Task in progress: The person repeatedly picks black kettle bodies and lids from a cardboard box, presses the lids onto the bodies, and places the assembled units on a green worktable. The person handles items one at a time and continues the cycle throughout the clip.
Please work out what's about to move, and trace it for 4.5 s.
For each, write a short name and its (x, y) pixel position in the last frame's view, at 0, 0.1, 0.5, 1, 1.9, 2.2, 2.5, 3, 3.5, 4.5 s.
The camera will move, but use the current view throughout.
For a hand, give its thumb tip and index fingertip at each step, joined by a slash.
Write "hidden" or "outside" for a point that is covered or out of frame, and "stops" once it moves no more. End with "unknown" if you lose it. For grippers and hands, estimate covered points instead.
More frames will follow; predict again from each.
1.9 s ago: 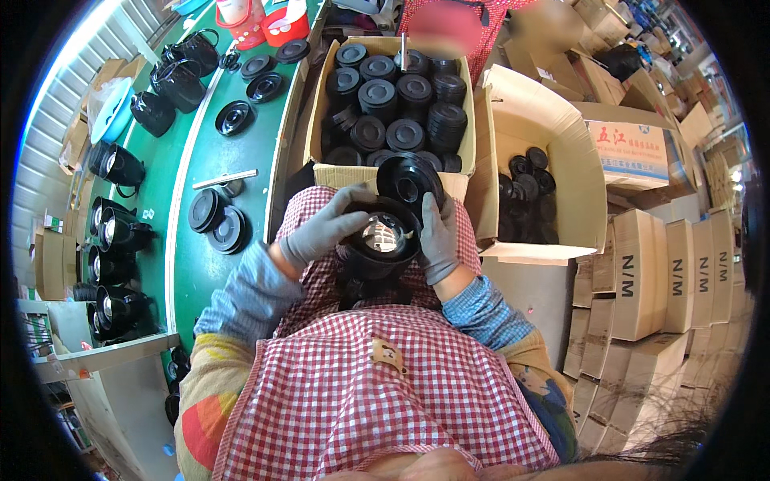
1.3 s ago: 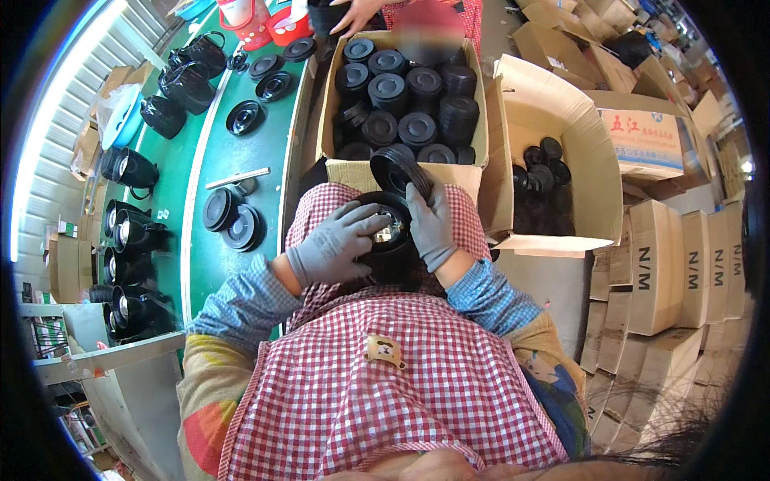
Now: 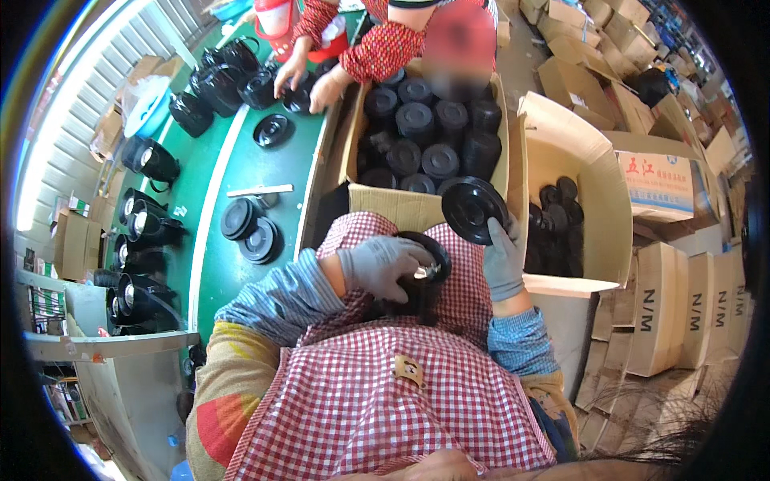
black kettle body: (415, 274) (416, 270) (408, 263) (406, 280) (413, 279) (417, 282) (399, 286) (400, 281) (390, 287) (392, 287)
round black lid: (474, 210) (471, 209) (432, 229) (416, 258) (420, 254) (422, 257) (406, 254) (405, 250) (417, 249) hidden
left hand: (406, 295)/(409, 278) (407, 286)/(402, 276) (376, 205)/(394, 188) (401, 235)/(415, 241) (416, 274)/(418, 208) (418, 274)/(418, 212) (415, 267)/(414, 210) (398, 244)/(393, 200) (435, 223)/(434, 218) (446, 232)/(442, 234)
right hand: (489, 223)/(491, 202) (485, 223)/(488, 201) (445, 249)/(446, 217) (435, 257)/(425, 259) (439, 246)/(426, 225) (435, 253)/(428, 226) (423, 271)/(414, 238) (415, 297)/(404, 257) (372, 305)/(349, 251) (385, 284)/(356, 263)

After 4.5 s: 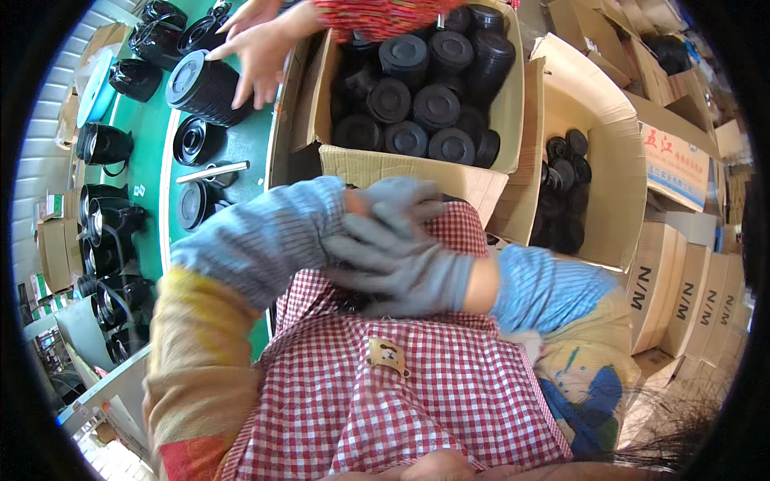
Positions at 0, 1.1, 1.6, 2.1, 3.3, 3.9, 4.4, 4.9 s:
black kettle body: (375, 295) (387, 284) (382, 292) (391, 280) (126, 111) (130, 96) stops
black kettle body: (105, 144) (105, 144) (105, 144) (105, 144) (105, 144) (111, 134) (50, 154) (389, 257)
left hand: (441, 218)/(436, 215) (422, 231)/(435, 220) (416, 227)/(423, 225) (337, 149)/(344, 151) (143, 108)/(138, 111) (107, 145)/(104, 134) (70, 179)/(54, 159) (387, 298)/(394, 275)
right hand: (365, 303)/(328, 284) (399, 299)/(360, 273) (402, 297)/(357, 270) (396, 214)/(387, 182) (382, 215)/(375, 193) (395, 208)/(398, 192) (405, 215)/(403, 186) (424, 215)/(409, 192)

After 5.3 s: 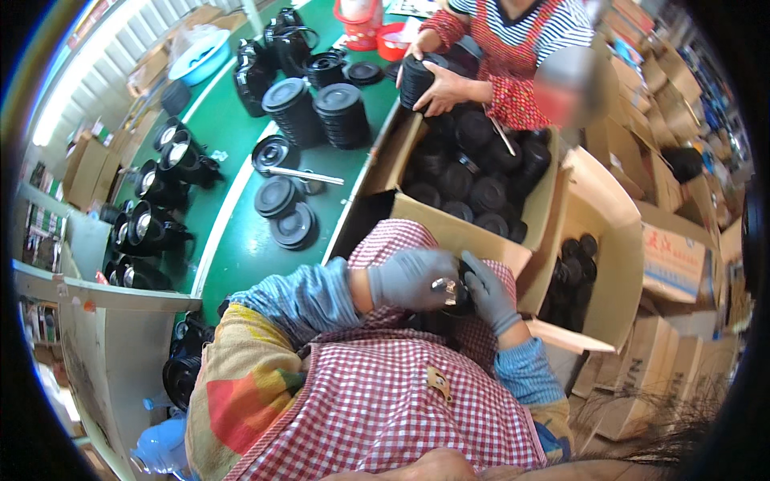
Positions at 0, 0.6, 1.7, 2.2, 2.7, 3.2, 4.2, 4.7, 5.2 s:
black kettle body: (448, 292) (441, 288) (439, 313) (445, 308) (422, 308) (435, 275) (422, 313) (434, 297) (443, 302)
round black lid: (284, 95) (282, 84) (450, 287) (453, 283) (438, 279) (445, 272) (448, 273) (449, 274) (453, 277)
left hand: (435, 284)/(440, 265) (280, 109)/(278, 92) (441, 271)/(449, 276) (447, 292)/(459, 245) (428, 270)/(438, 227) (451, 252)/(451, 254) (473, 271)/(474, 265) (480, 272)/(482, 267) (475, 270)/(485, 263)
right hand: (467, 276)/(466, 255) (494, 250)/(492, 232) (458, 287)/(462, 290) (478, 275)/(463, 251) (441, 298)/(447, 258) (392, 320)/(377, 272) (426, 306)/(408, 282) (444, 297)/(425, 279) (444, 311)/(425, 292)

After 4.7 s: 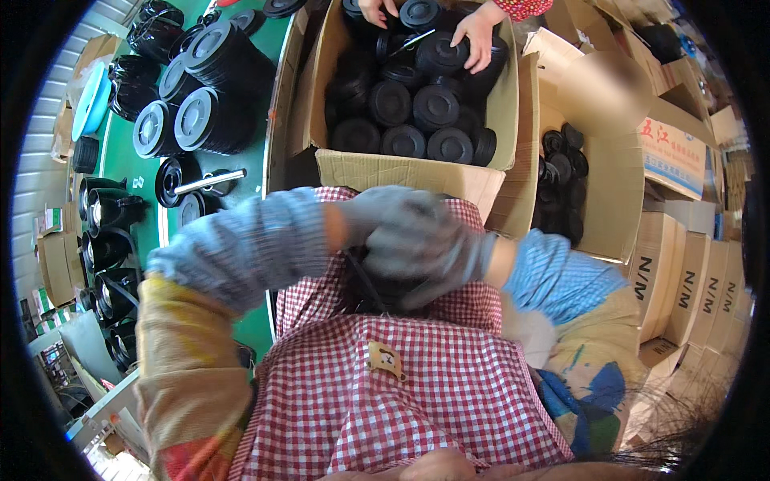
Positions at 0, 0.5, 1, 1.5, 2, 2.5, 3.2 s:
black kettle body: (379, 286) (393, 289) (389, 300) (393, 285) (360, 296) (70, 173) (104, 132)
round black lid: (391, 253) (398, 254) (396, 253) (394, 253) (418, 289) hidden hidden
left hand: (434, 233)/(437, 222) (426, 235)/(439, 219) (414, 235)/(420, 233) (359, 153)/(366, 149) (300, 260)/(334, 284) (91, 194)/(85, 186) (114, 168)/(102, 165)
right hand: (386, 295)/(355, 280) (396, 300)/(363, 290) (399, 300)/(360, 287) (399, 228)/(395, 187) (434, 272)/(419, 201) (377, 197)/(371, 170) (423, 208)/(419, 188)

